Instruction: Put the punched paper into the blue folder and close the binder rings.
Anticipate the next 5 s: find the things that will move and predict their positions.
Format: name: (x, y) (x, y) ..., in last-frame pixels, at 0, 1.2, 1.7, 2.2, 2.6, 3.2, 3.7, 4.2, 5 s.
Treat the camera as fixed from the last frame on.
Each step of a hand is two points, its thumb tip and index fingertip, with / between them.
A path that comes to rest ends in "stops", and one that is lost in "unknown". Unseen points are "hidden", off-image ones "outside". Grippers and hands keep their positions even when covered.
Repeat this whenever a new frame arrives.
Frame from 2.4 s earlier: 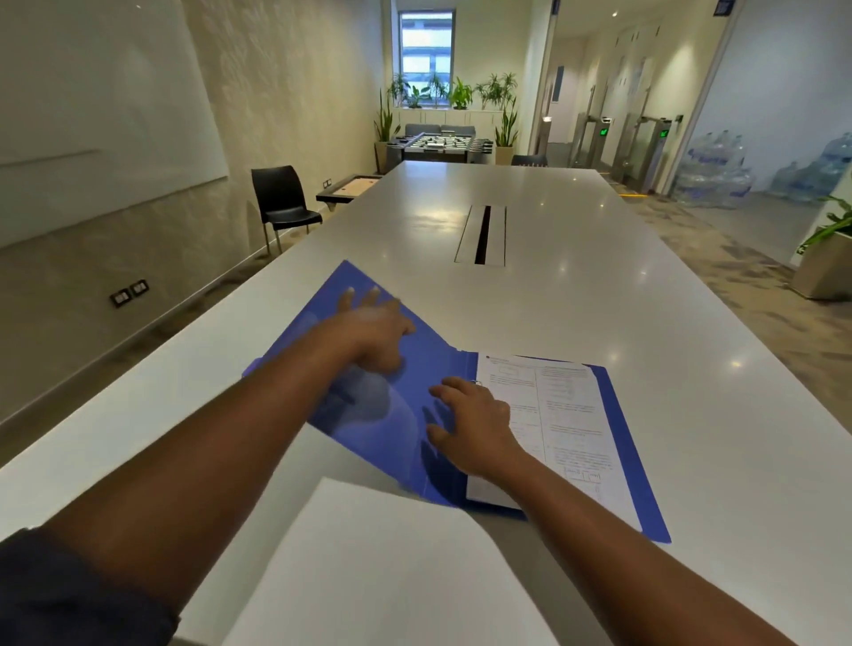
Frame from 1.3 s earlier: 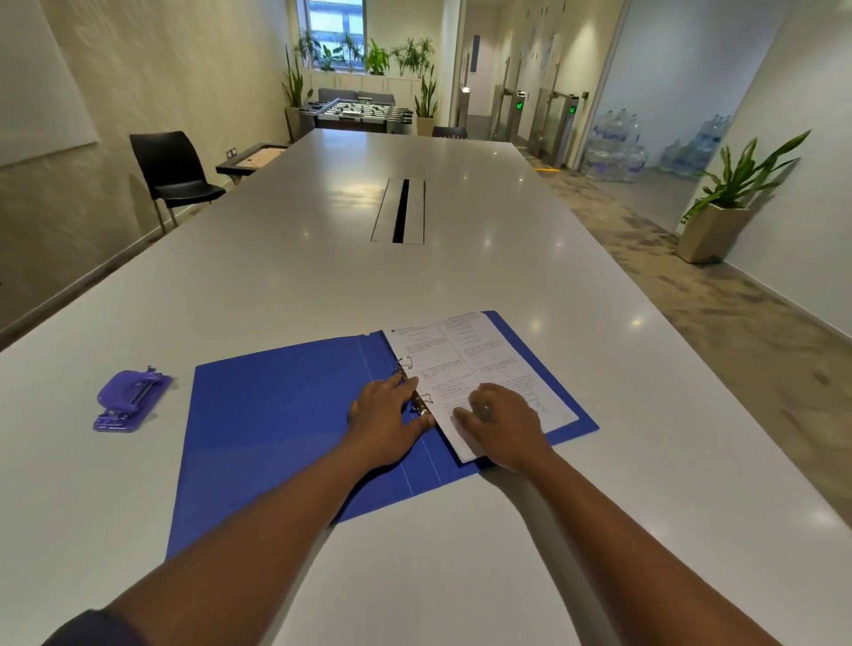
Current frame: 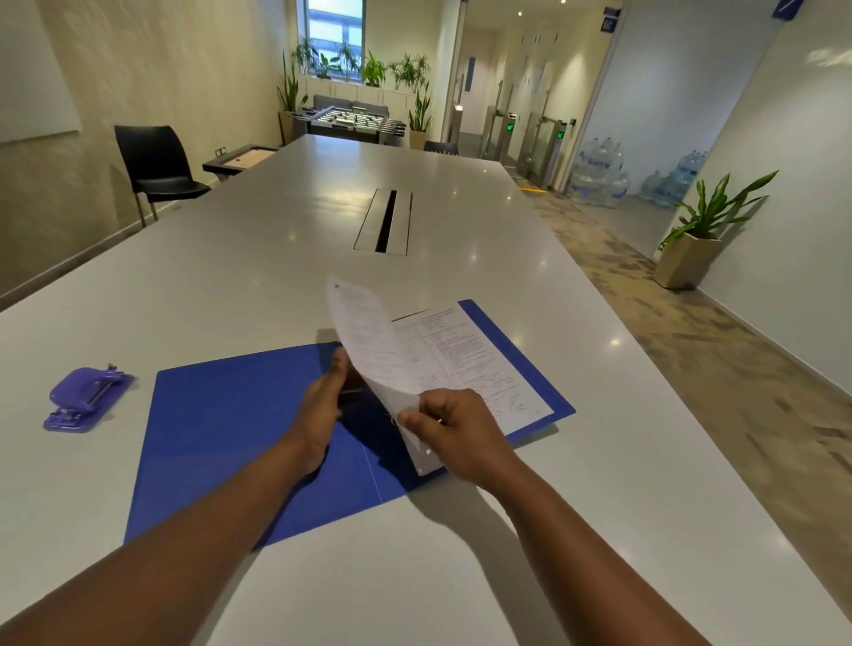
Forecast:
stack of punched printed papers: (433, 373) (404, 386) (389, 405) (399, 406) (398, 402) (395, 399) (393, 406) (384, 405) (369, 389)
left hand: (346, 351)/(376, 364) (290, 338)/(312, 297) (306, 335)/(299, 349) (299, 334)/(287, 344) (293, 335)/(289, 315) (305, 329)/(288, 351) (298, 333)/(282, 346) (282, 333)/(283, 343) (316, 340)/(306, 350)
right hand: (401, 411)/(412, 430) (483, 336)/(469, 348) (423, 386)/(415, 383) (490, 439)/(531, 427) (513, 400)/(517, 401) (367, 399)/(356, 403) (493, 437)/(529, 425) (491, 361)/(487, 381) (419, 372)/(439, 383)

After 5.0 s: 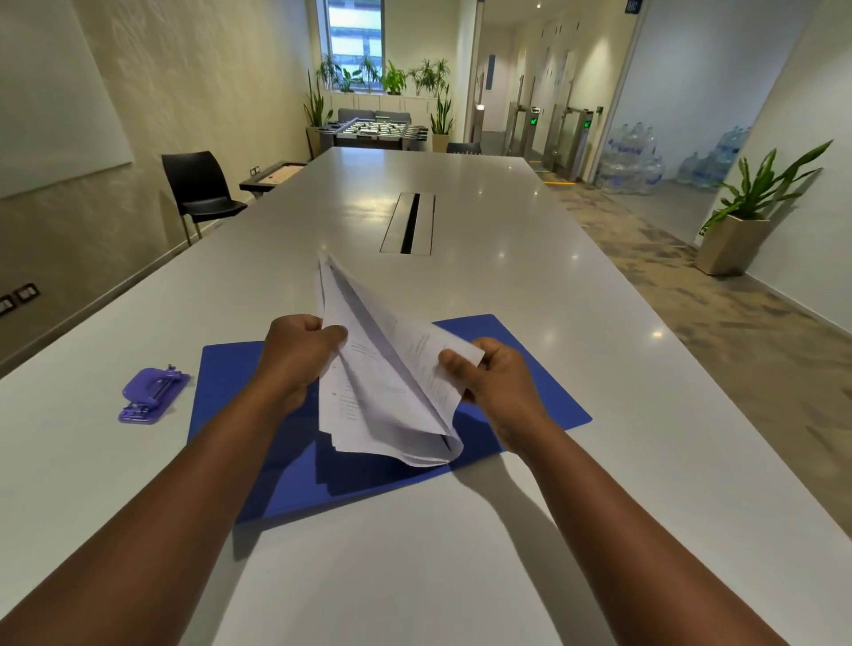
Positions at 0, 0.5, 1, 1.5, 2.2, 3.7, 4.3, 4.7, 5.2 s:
blue ring binder folder: (373, 433) (373, 433) (373, 433) (373, 433) (373, 433) (373, 433) (373, 433) (403, 402) (391, 389)
stack of punched printed papers: (393, 373) (411, 377) (417, 374) (433, 363) (437, 375) (469, 380) (475, 382) (470, 378) (471, 386)
left hand: (345, 332)/(336, 343) (326, 323)/(300, 340) (344, 310)/(343, 335) (391, 319)/(383, 324) (346, 302)/(347, 314) (413, 378)/(402, 362) (423, 376)/(415, 385) (461, 420)/(422, 394) (432, 406)/(420, 364)
right hand: (440, 358)/(459, 368) (562, 359)/(550, 335) (532, 387)/(529, 368) (452, 414)/(459, 371) (530, 371)/(522, 384) (520, 378)/(531, 374) (538, 408)/(567, 380) (514, 397)/(535, 399) (516, 404)/(548, 413)

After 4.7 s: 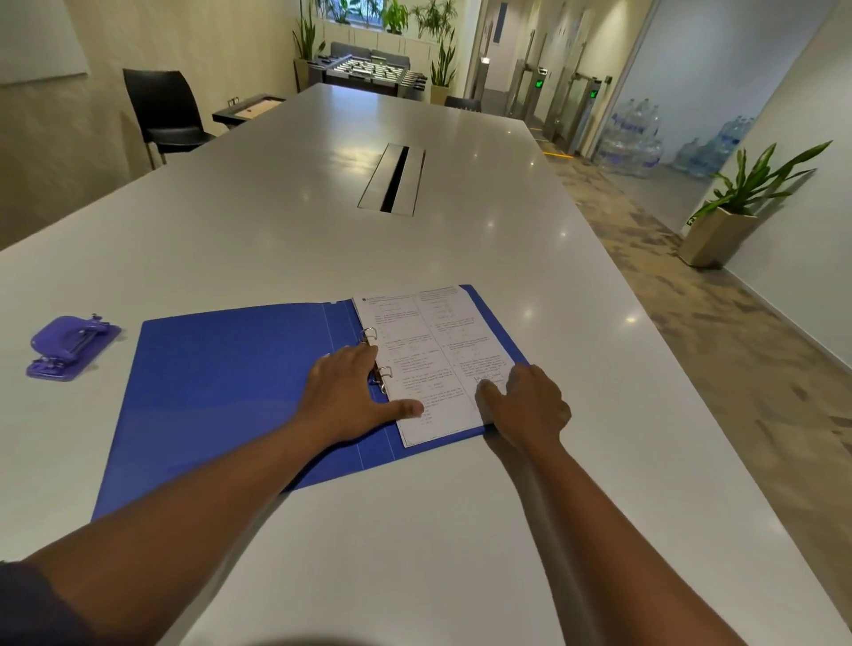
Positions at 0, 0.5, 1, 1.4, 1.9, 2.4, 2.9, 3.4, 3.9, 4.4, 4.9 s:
blue ring binder folder: (353, 386) (343, 367) (329, 353) (317, 354) (335, 354) (345, 359) (345, 359) (345, 359) (342, 359) (336, 359) (335, 358)
left hand: (422, 404)/(385, 370) (393, 386)/(386, 337) (372, 365)/(380, 348) (372, 381)/(385, 343) (376, 400)/(378, 346) (378, 400)/(381, 336) (380, 400)/(381, 337) (379, 399)/(377, 342) (264, 326)/(216, 303) (184, 308)/(164, 279) (314, 179)/(323, 193)
right hand: (484, 382)/(506, 385) (485, 389)/(517, 401) (483, 403)/(505, 411) (484, 402)/(501, 412) (480, 405)/(495, 407) (450, 338)/(479, 321) (454, 340)/(483, 323) (384, 396)/(385, 348) (354, 390)/(365, 363) (348, 391)/(356, 381) (374, 353)/(379, 336)

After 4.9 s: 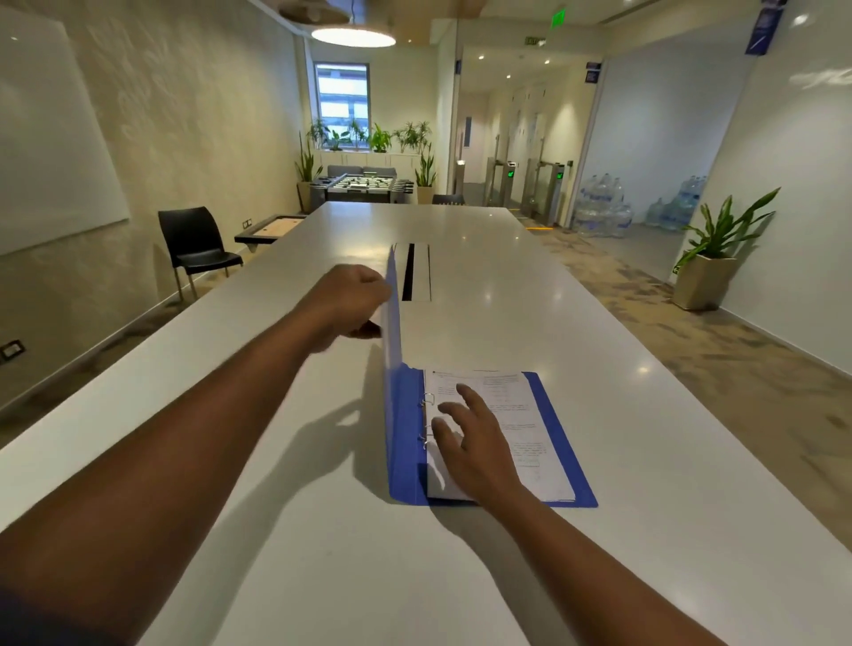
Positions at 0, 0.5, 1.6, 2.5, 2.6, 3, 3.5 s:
blue ring binder folder: (410, 426) (490, 395) (475, 412) (434, 425) (435, 424) (438, 411) (438, 411)
left hand: (385, 290)/(390, 298) (457, 394)/(467, 384) (438, 400)/(424, 395) (397, 410)/(387, 387) (401, 406)/(397, 386) (436, 414)/(419, 379) (429, 403)/(423, 372)
right hand: (437, 419)/(436, 406) (578, 353)/(561, 357) (521, 420)/(542, 426) (482, 432)/(500, 428) (482, 427)/(493, 421) (447, 409)/(462, 382) (449, 400)/(459, 371)

